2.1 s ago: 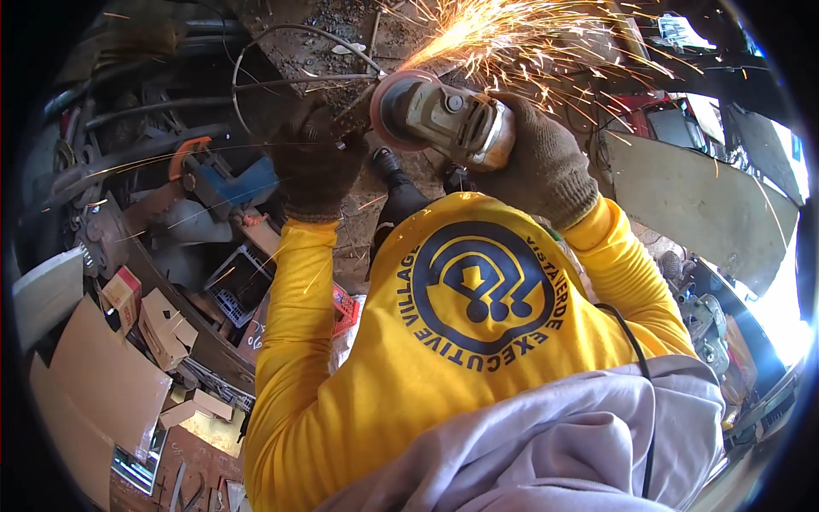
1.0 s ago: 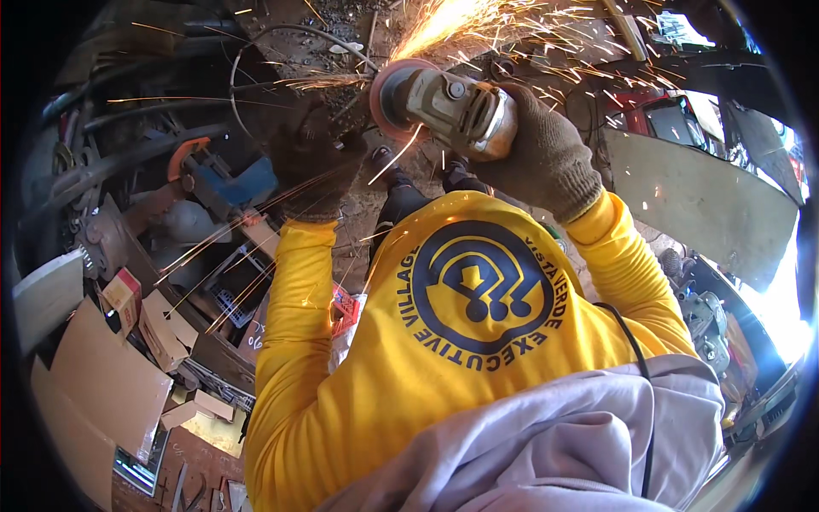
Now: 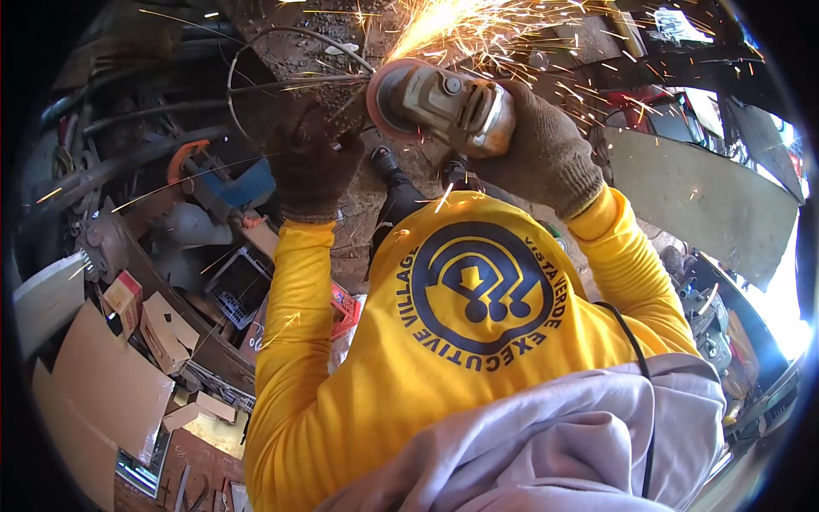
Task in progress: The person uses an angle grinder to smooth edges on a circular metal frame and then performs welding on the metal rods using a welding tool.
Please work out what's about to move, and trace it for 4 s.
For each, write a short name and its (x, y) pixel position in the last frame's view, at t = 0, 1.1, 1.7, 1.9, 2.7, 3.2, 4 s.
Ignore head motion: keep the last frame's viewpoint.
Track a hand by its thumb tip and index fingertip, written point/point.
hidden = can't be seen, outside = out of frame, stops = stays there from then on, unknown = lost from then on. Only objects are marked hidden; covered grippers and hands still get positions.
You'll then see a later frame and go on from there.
orange angle grinder: (465, 110) (461, 116) (459, 113) (478, 120) (462, 111) (455, 112) (455, 100)
left hand: (344, 126)/(324, 103) (344, 123)/(320, 104) (346, 124)/(321, 104) (348, 122)/(319, 102) (350, 125)/(322, 105) (350, 123)/(319, 101) (368, 120)/(334, 101)
right hand: (466, 158)/(486, 88) (463, 162)/(481, 97) (461, 158)/(480, 93) (476, 166)/(496, 103) (460, 156)/(483, 94) (458, 158)/(481, 102) (466, 155)/(469, 86)

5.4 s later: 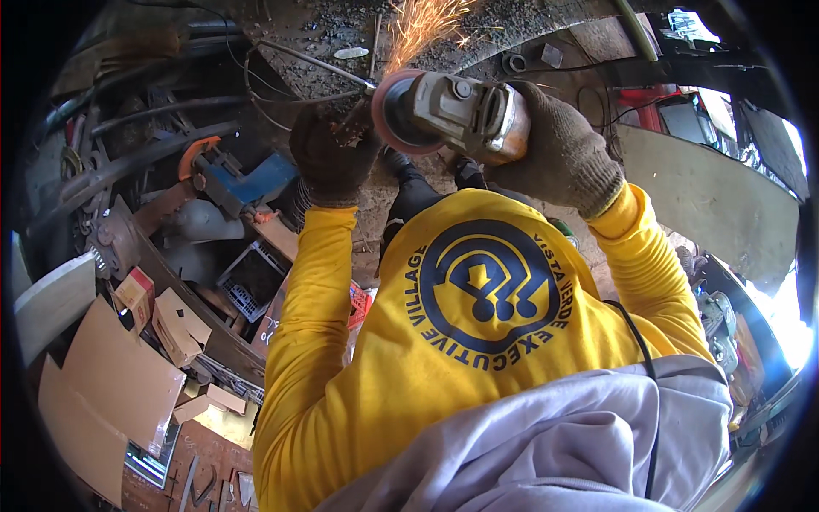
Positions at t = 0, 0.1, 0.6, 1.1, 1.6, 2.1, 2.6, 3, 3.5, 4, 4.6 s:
orange angle grinder: (476, 115) (464, 114) (466, 106) (485, 99) (483, 86) (479, 80) (492, 83) (487, 91) (477, 103) (534, 93) (624, 126)
circular metal rod frame: (307, 92) (305, 92) (307, 91) (305, 93) (307, 89) (309, 88) (312, 87) (309, 87) (305, 88) (298, 103) (319, 40)
left hand: (376, 118)/(338, 100) (375, 119)/(330, 103) (375, 116)/(341, 104) (381, 110)/(360, 102) (387, 114)/(363, 107) (388, 120)/(360, 104) (380, 115)/(365, 94) (379, 114)/(365, 93) (370, 113)/(348, 103) (369, 133)/(323, 113) (342, 104)/(344, 15)
right hand: (485, 168)/(494, 94) (477, 158)/(488, 92) (485, 160)/(484, 86) (508, 157)/(491, 83) (512, 155)/(473, 80) (512, 146)/(471, 78) (521, 154)/(472, 77) (518, 151)/(480, 64) (503, 178)/(463, 75) (542, 155)/(531, 85) (614, 146)/(609, 103)

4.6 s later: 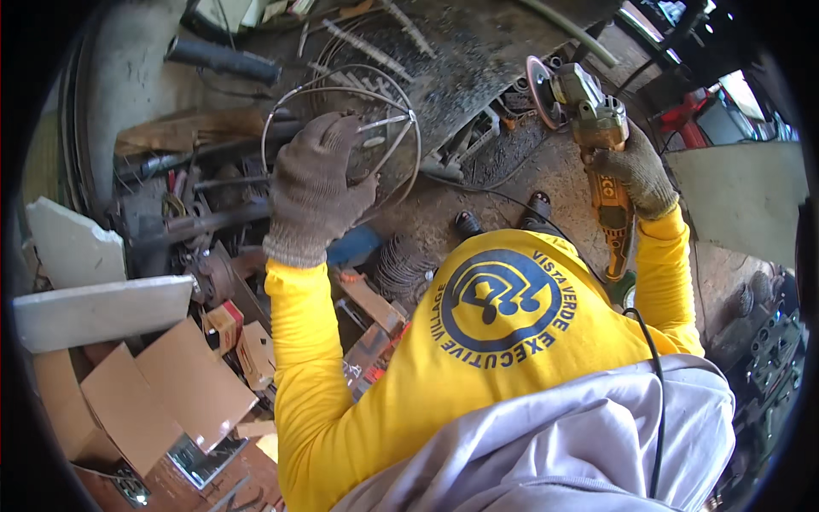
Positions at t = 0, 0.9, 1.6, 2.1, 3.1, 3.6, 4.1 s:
orange angle grinder: (601, 141) (641, 125) (564, 42) (525, 36) (480, 10) (484, 4) (492, 22)
circular metal rod frame: (342, 138) (354, 129) (354, 136) (354, 136) (354, 136) (356, 127) (339, 150)
left hand: (366, 177)/(350, 121) (383, 169)/(333, 116) (571, 159)/(540, 125) (563, 155)/(552, 129) (545, 90)/(522, 93) (399, 147)/(360, 112) (340, 144)/(316, 96)
right hand: (593, 162)/(586, 125) (630, 134)/(623, 105) (556, 26)/(544, 14) outside/(495, 3) (461, 29)/(479, 24) (479, 45)/(498, 10) (512, 133)/(539, 95)

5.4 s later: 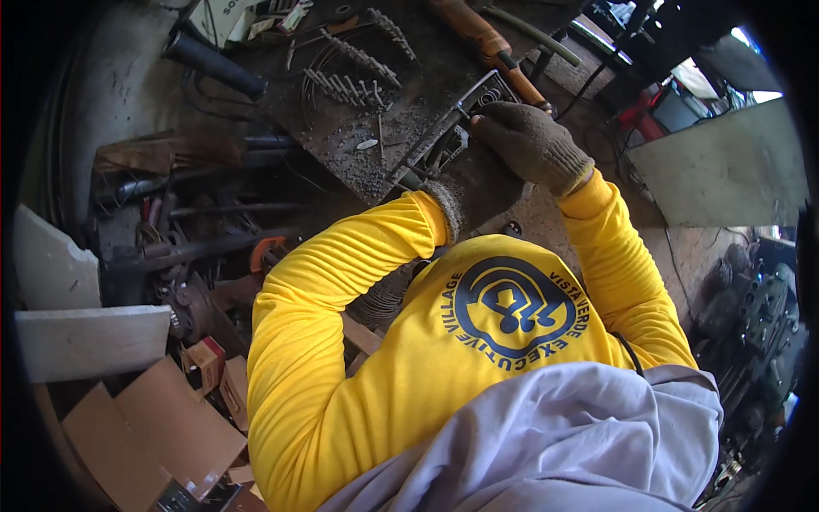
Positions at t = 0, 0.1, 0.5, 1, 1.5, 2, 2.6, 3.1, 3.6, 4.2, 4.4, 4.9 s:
circular metal rod frame: (448, 138) (443, 141) (435, 153) (474, 136) (440, 132) (410, 137) (408, 127) (418, 127) (385, 133) (391, 143) (390, 139) (404, 145)
small dark flat plate: hidden hidden hidden hidden hidden hidden hidden hidden hidden (442, 175) (445, 174) (484, 164)
left hand: (515, 175)/(525, 159) (507, 180)/(516, 163) (504, 189)/(503, 183) (385, 136)/(385, 123) (370, 134)/(375, 128) (347, 139)/(332, 115) (434, 196)/(428, 163) (438, 164)/(403, 151) (417, 158)/(399, 176) (437, 163)/(418, 171) (442, 162)/(422, 166) (419, 194)/(369, 185)
right hand: (477, 133)/(476, 119) (468, 134)/(465, 118) (448, 133)/(456, 132) (506, 99)/(492, 109) (504, 83)/(487, 89) (405, 86)/(401, 97) (421, 70)/(435, 73) (504, 94)/(509, 92) (509, 84)/(513, 80) (473, 126)/(470, 123) (450, 145)/(453, 151) (470, 145)/(467, 157)

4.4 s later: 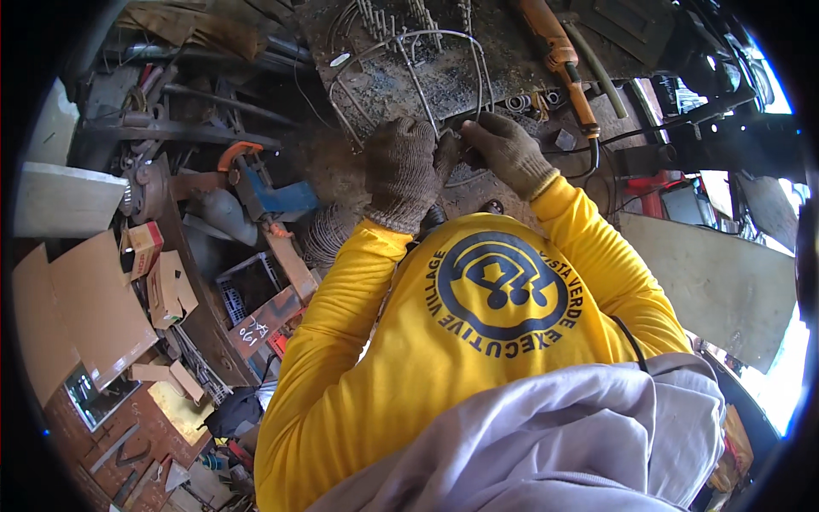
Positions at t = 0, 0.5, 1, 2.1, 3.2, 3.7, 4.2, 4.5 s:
circular metal rod frame: (412, 95) (422, 107) (427, 99) (427, 103) (419, 107) (419, 105) (417, 104) (428, 99)
small dark flat plate: (448, 152) (490, 161) (481, 154) (586, 136) (611, 127) (617, 120) hidden hidden
left hand: (452, 140)/(430, 134) (414, 162)/(369, 130) (455, 134)/(396, 116) (446, 120)/(381, 87) (436, 139)/(369, 118) (435, 141)/(352, 116) (425, 145)/(354, 118) (444, 141)/(365, 111)
right hand: (466, 128)/(466, 134) (486, 137)/(477, 146) (477, 128)/(468, 135) (594, 109)/(577, 105) (615, 97)/(599, 90) (623, 90)/(610, 86) (665, 94)/(670, 91) (699, 101)/(706, 123)

